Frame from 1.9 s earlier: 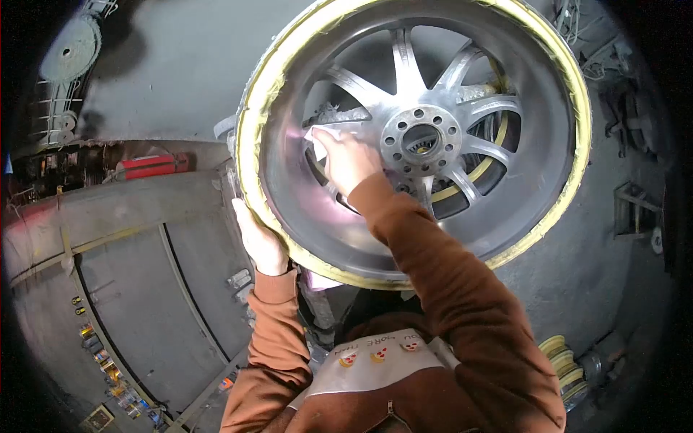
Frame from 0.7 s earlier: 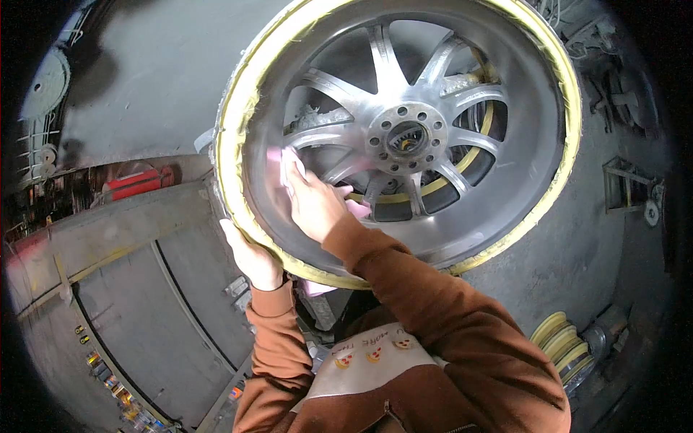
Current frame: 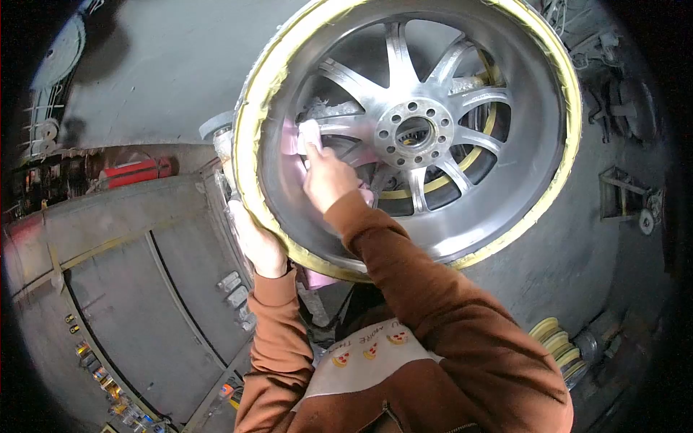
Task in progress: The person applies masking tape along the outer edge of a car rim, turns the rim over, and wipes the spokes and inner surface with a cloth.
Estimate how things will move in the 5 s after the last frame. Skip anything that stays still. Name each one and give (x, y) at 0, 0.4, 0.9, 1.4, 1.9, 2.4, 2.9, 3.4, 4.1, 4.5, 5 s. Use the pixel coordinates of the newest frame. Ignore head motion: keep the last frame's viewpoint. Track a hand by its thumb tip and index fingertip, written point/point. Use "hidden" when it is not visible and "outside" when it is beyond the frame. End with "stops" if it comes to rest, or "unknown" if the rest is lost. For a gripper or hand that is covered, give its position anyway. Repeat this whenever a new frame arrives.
pink wiping cloth: (311, 139) (342, 130) (308, 144) (316, 142) (354, 153) (428, 248) (461, 269) (523, 266) (540, 172) (563, 186) (411, 169)
left hand: (230, 205)/(245, 180) (233, 205)/(249, 179) (233, 204)/(249, 181) (235, 203)/(251, 178) (239, 202)/(248, 186) (427, 251)/(419, 218) (450, 259)/(433, 250) (503, 294)/(515, 268) (484, 256)/(478, 248) (406, 260)/(405, 256) (253, 154)/(240, 146)
right hand: (321, 167)/(320, 141) (335, 162)/(335, 138) (316, 171)/(310, 148) (327, 169)/(323, 148) (356, 174)/(356, 148) (469, 215)/(443, 207) (486, 285)/(469, 258) (526, 253)/(524, 232) (541, 158)/(534, 155) (563, 169)/(557, 163) (406, 141)/(404, 133)

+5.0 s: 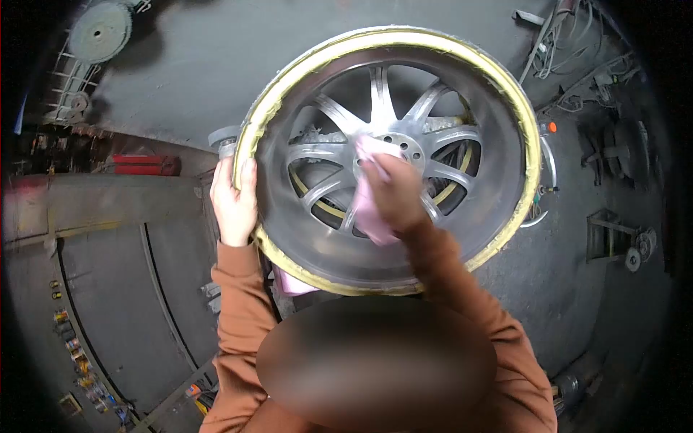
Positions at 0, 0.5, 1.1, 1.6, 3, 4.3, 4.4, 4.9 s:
pink wiping cloth: (374, 189) (326, 124) (313, 120) (315, 121) (317, 123) (328, 117) (324, 113) (332, 114)
right hand: (371, 167)/(371, 160) (314, 148)/(314, 127) (300, 140)/(302, 122) (302, 142)/(303, 124) (302, 146)/(303, 128) (321, 139)/(316, 127) (315, 136)/(309, 122) (317, 137)/(317, 123)

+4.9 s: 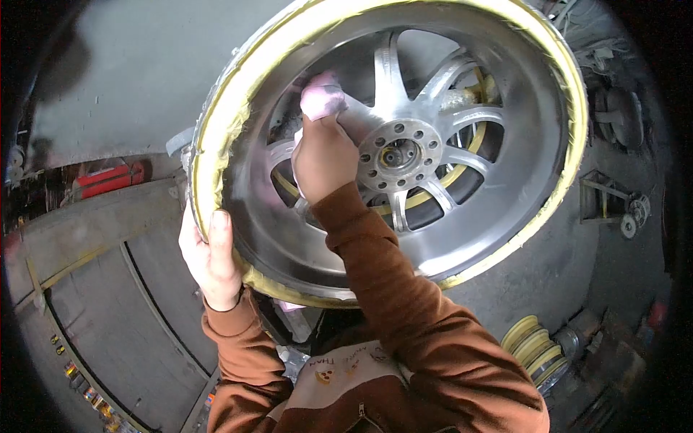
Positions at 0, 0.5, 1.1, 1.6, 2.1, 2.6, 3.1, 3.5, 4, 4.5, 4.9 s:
silver alloy wheel rim with yellow taped edge: (394, 150) (399, 159) (391, 175) (375, 199) (387, 195) (394, 186) (396, 188) (386, 198) (396, 195) (401, 182) (398, 195)
pink wiping cloth: (322, 100) (341, 108) (300, 109) (308, 100) (278, 147) (309, 136) (309, 107) (317, 93) (340, 100) (300, 135) (289, 147)
left hand: (213, 215)/(207, 180) (224, 211)/(216, 180) (225, 210)/(222, 193) (224, 212)/(221, 215) (224, 208)/(220, 210) (225, 208)/(222, 211) (228, 208)/(225, 212) (225, 210)/(221, 216) (223, 208)/(221, 213) (228, 209)/(223, 187) (227, 210)/(220, 210)
right hand: (303, 133)/(302, 113) (316, 143)/(316, 127) (286, 137)/(290, 111) (299, 131)/(302, 98) (285, 135)/(282, 103) (300, 153)/(293, 124) (303, 143)/(310, 123) (326, 136)/(320, 104) (324, 132)/(326, 111) (301, 133)/(300, 113) (295, 126)/(291, 101)

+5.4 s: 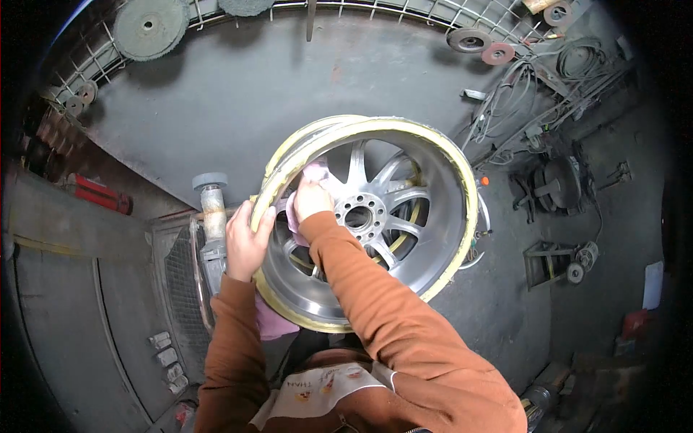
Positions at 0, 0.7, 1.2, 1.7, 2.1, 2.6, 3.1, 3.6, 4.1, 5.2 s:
pink wiping cloth: (306, 189) (333, 212) (341, 230) (287, 209) (303, 202) (308, 209) (321, 227) (501, 262) (539, 289) (464, 235)
left hand: (270, 210)/(261, 211) (268, 209)/(257, 213) (269, 213)/(257, 216) (265, 211)/(260, 213) (267, 212)/(259, 218) (266, 210)/(258, 219) (266, 210)/(251, 216) (479, 285)/(474, 247) (532, 317)/(535, 283) (478, 300)/(470, 302)
right hand: (305, 190)/(308, 182) (327, 203)/(330, 196) (326, 201)/(329, 199) (291, 200)/(288, 180) (306, 186)/(308, 170) (315, 196)/(314, 184) (330, 209)/(329, 203) (511, 273)/(501, 245) (549, 293)/(542, 290) (468, 241)/(464, 234)

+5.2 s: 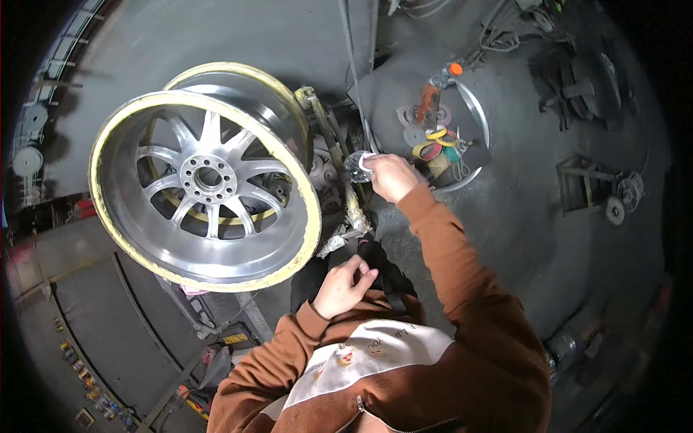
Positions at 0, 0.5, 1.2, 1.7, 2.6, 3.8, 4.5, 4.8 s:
silver alloy wheel rim with yellow taped edge: (207, 184) (207, 184) (221, 168) (230, 166) stops
pink wiping cloth: (367, 163) (390, 193) (186, 213) (204, 218) (196, 235) (190, 219) (189, 221) (198, 208)
left hand: (376, 273)/(363, 274) (285, 302)/(283, 304) (132, 252)/(141, 250) (134, 253)/(147, 244) (131, 254)/(142, 241) (131, 254)/(144, 241) (134, 253)/(144, 242) (137, 253)/(145, 242)
right hand: (374, 171)/(368, 161) (381, 178)/(376, 176) (186, 224)/(178, 217) (194, 231)/(189, 222) (189, 245)/(176, 235) (186, 231)/(177, 219) (184, 232)/(176, 221) (203, 224)/(194, 207)

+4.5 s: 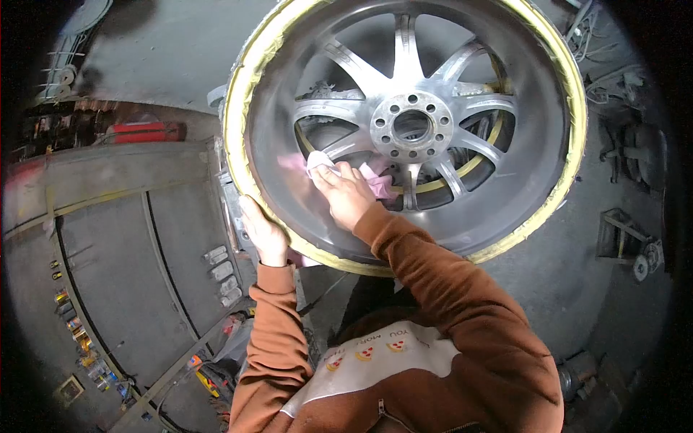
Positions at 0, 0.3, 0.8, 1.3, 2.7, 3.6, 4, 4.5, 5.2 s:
pink wiping cloth: (344, 173) (360, 160) (333, 170) (351, 159) (340, 179) (337, 173) (342, 170) (357, 178) (523, 333)
left hand: (242, 199)/(257, 185) (244, 201)/(255, 186) (247, 198)/(261, 184) (242, 199)/(251, 179) (240, 198)/(256, 180) (244, 199)/(251, 182) (242, 197)/(258, 181) (249, 203)/(245, 198) (499, 343)/(514, 320)
right hand: (331, 186)/(320, 167) (360, 181)/(353, 156) (344, 194)/(322, 172) (347, 176)/(335, 159) (331, 194)/(313, 174) (340, 191)/(324, 177) (348, 192)/(329, 177) (374, 204)/(355, 185) (565, 315)/(553, 309)

